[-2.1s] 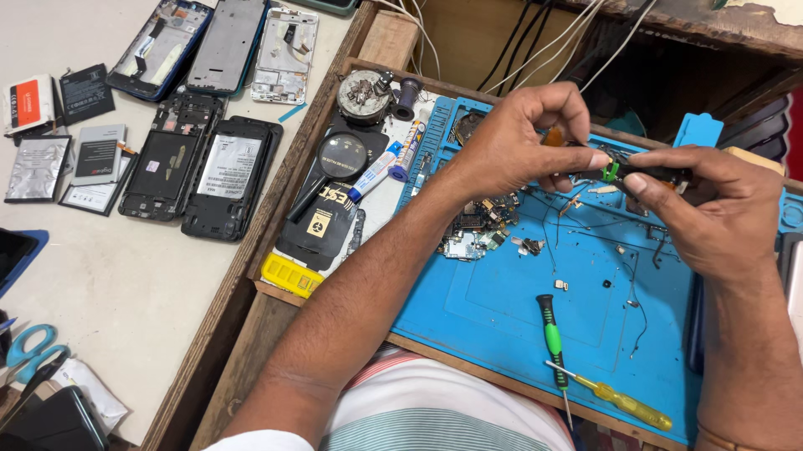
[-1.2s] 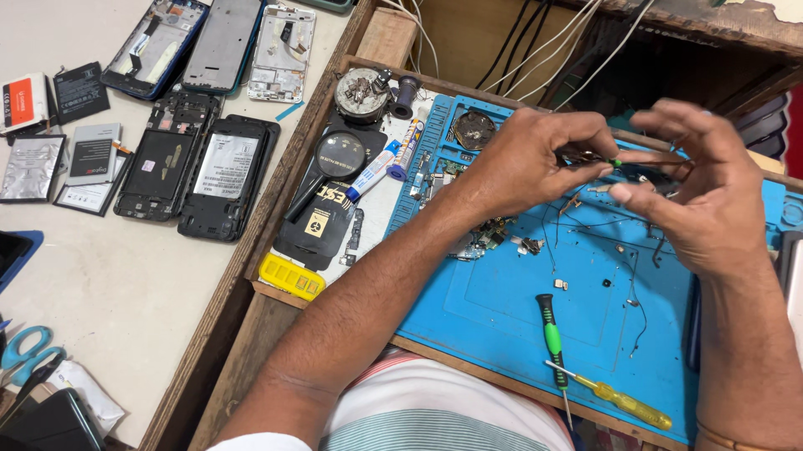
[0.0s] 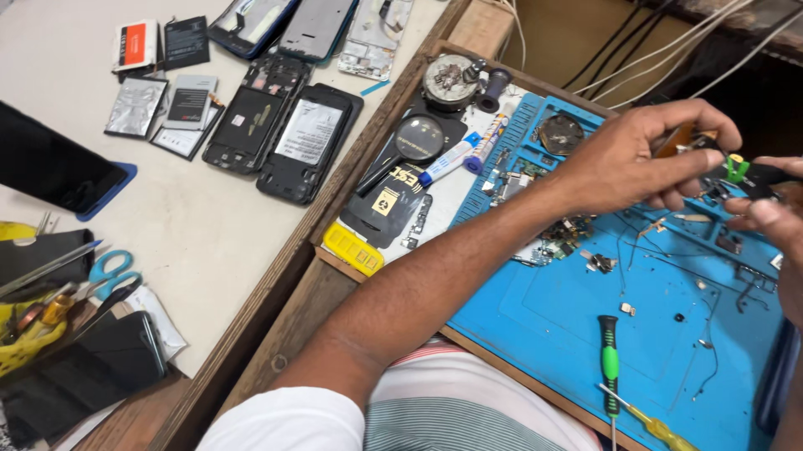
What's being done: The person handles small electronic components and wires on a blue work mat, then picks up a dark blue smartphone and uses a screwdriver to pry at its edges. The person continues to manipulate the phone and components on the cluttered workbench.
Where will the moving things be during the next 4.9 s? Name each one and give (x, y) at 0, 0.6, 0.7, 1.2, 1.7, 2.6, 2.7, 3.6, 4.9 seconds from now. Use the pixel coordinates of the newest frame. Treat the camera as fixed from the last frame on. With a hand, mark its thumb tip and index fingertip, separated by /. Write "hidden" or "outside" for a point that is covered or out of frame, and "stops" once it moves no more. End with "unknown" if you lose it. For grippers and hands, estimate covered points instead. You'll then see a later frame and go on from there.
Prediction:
bundle of orange, green and black flex cables: (734, 168) (736, 174) (735, 174) (726, 142) (648, 136) (659, 137) stops
bunch of thin black antenna wires: (659, 246) (659, 246) (659, 246) (659, 246) (659, 246) (659, 246) (659, 246) (663, 232) (696, 223)
left hand: (717, 158)/(732, 143) (720, 189)/(717, 160) (714, 188)/(712, 161) (700, 141)/(716, 130) (626, 127)/(631, 112) (616, 129)/(606, 111) (626, 163)/(619, 139) (635, 202)/(645, 197) (702, 213)/(707, 224)
right hand: (749, 202)/(762, 173) (747, 200)/(775, 180) (747, 197)/(769, 178) (757, 192)/(780, 171) outside (712, 250)/(716, 232) (685, 265)/(694, 244) (756, 312)/(761, 297) (755, 207)/(775, 189)

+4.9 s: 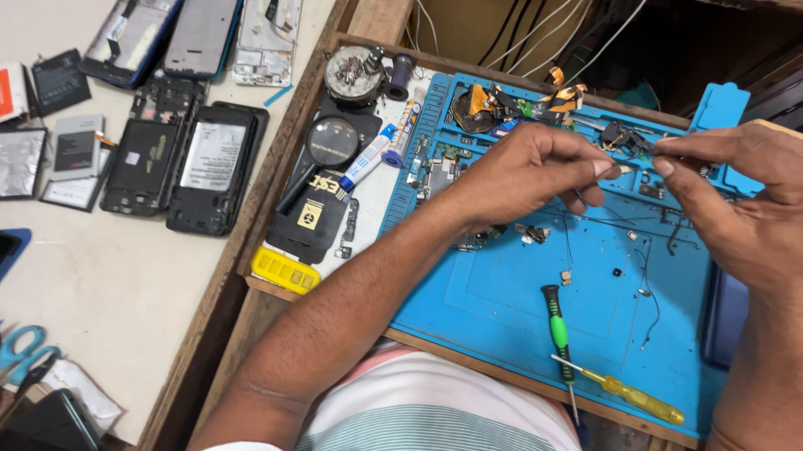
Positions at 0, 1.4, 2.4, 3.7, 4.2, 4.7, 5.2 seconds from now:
bunch of thin black antenna wires: (602, 178) (611, 174) (595, 169) (600, 178) (620, 134) (569, 137) (568, 148)
left hand: (606, 167)/(616, 176) (610, 174)/(610, 187) (588, 174)/(585, 168) (599, 173)/(603, 159) (622, 132)/(624, 124) (554, 129)/(565, 116) (563, 142)/(571, 131)
right hand: (651, 153)/(665, 132) (639, 184)/(663, 115) (614, 172)/(616, 135) (744, 243)/(766, 213) (796, 254)/outside (748, 249)/(754, 212) (566, 270)/(551, 253)

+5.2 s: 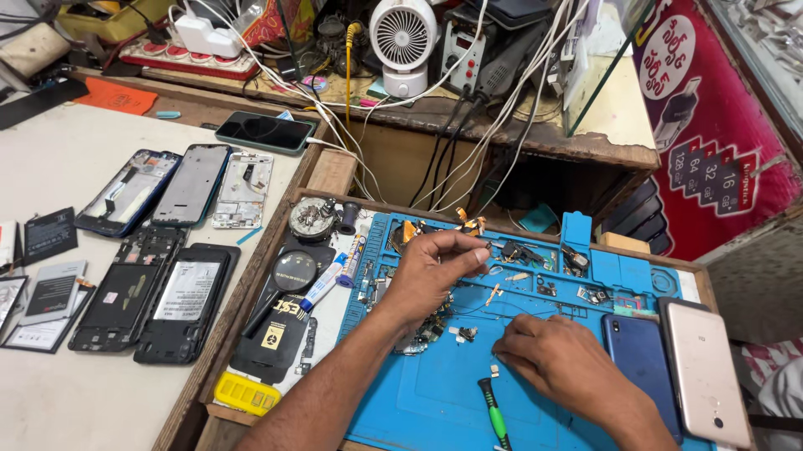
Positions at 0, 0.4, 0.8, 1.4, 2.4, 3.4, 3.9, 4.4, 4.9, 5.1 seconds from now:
bunch of thin black antenna wires: (483, 261) (497, 264) (503, 276) (507, 275) (391, 183) (503, 264) (517, 272) (514, 273) (506, 262) (513, 267)
left hand: (482, 257)/(488, 249) (494, 264)/(500, 257) (501, 270)/(509, 265) (508, 269)/(515, 265) (387, 185)/(394, 182) (501, 260)/(500, 251) (513, 275)/(515, 262) (512, 270)/(513, 262) (506, 259)/(513, 259) (505, 265)/(516, 265)
right hand: (507, 361)/(494, 347) (517, 274)/(523, 249) (513, 279)/(534, 281) (512, 284)/(533, 284) (538, 275)/(539, 261) (528, 286)/(521, 268) (521, 279)/(525, 270) (518, 283)/(534, 287) (525, 272)/(532, 252) (523, 268)/(525, 246)

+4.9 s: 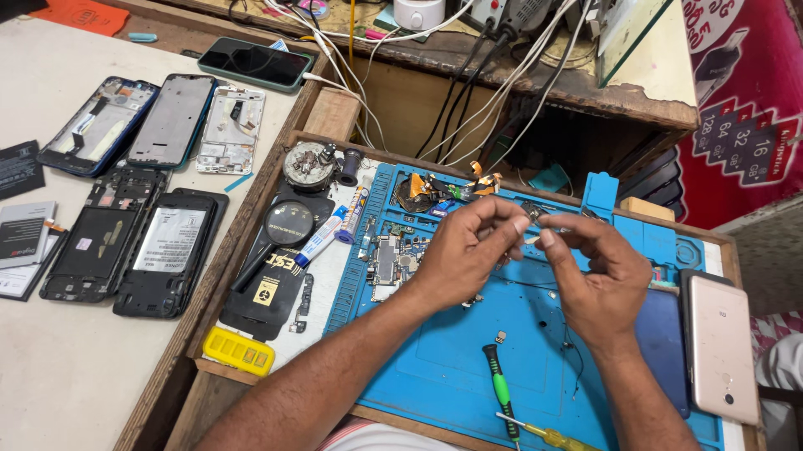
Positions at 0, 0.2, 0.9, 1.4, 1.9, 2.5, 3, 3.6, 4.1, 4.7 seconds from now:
bunch of thin black antenna wires: (523, 227) (531, 233) (465, 166) (515, 221) (528, 229) (477, 189) (510, 223) (555, 275) (534, 263) (498, 214)
left hand: (524, 223)/(530, 224) (522, 230)/(533, 230) (459, 168)/(465, 160) (509, 208)/(516, 201) (524, 222)/(528, 209) (471, 188)/(470, 175) (511, 221)/(501, 211) (545, 272)/(553, 264) (531, 261)/(538, 249) (503, 211)/(503, 199)
right hand: (543, 239)/(553, 217) (542, 235)/(547, 210) (511, 252)/(511, 241) (531, 246)/(537, 232) (533, 246)/(537, 233) (585, 294)/(580, 276) (582, 284)/(578, 270) (572, 281)/(582, 268) (580, 286)/(580, 272) (615, 310)/(619, 299)

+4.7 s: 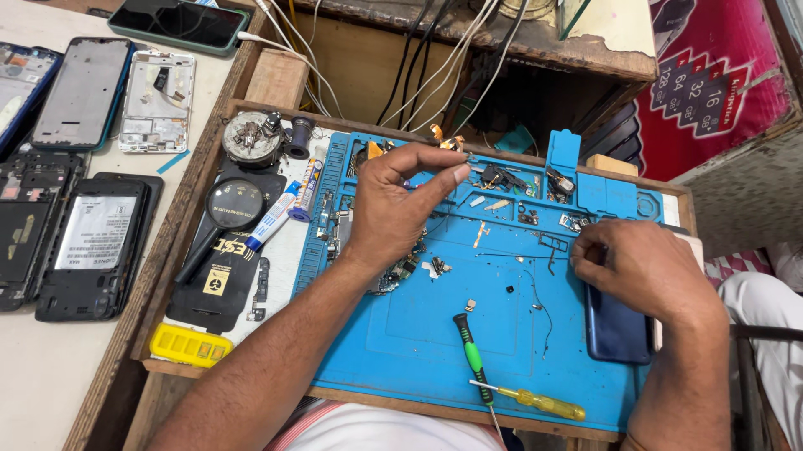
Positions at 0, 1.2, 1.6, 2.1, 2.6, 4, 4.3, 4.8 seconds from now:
bunch of thin black antenna wires: (459, 177) (524, 230) (494, 213) (465, 191) (469, 204) (470, 205) (481, 203) (484, 219)
left hand: (464, 174)/(463, 160) (513, 233)/(522, 221) (497, 213)/(502, 201) (480, 184)/(475, 159) (481, 183)/(477, 169) (480, 188)/(473, 173) (479, 196)/(482, 162) (486, 201)/(493, 184)
right hand: (577, 267)/(581, 256) (541, 234)/(547, 225) (534, 267)/(543, 254) (549, 256)/(559, 249) (563, 353)/(548, 330) (549, 359)/(546, 347) (547, 322)/(550, 313) (510, 197)/(508, 189)

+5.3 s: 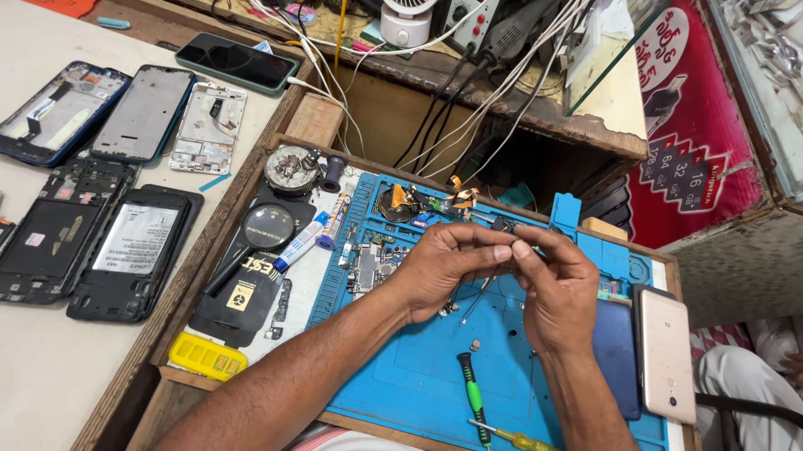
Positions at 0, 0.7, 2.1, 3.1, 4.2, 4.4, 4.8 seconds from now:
bunch of thin black antenna wires: (494, 272) (499, 262) (509, 264) (477, 255) (515, 254) (509, 259) (513, 266)
left hand: (499, 248)/(513, 242) (506, 256)/(515, 242) (500, 272)/(504, 260) (426, 253)/(432, 244) (505, 257)/(503, 248) (504, 256)/(504, 263) (510, 273)/(512, 289)
right hand: (518, 251)/(521, 232) (514, 248)/(518, 233) (525, 265)/(526, 252) (529, 267)/(532, 255) (551, 248)/(543, 226) (527, 264)/(539, 226) (522, 279)/(524, 252)

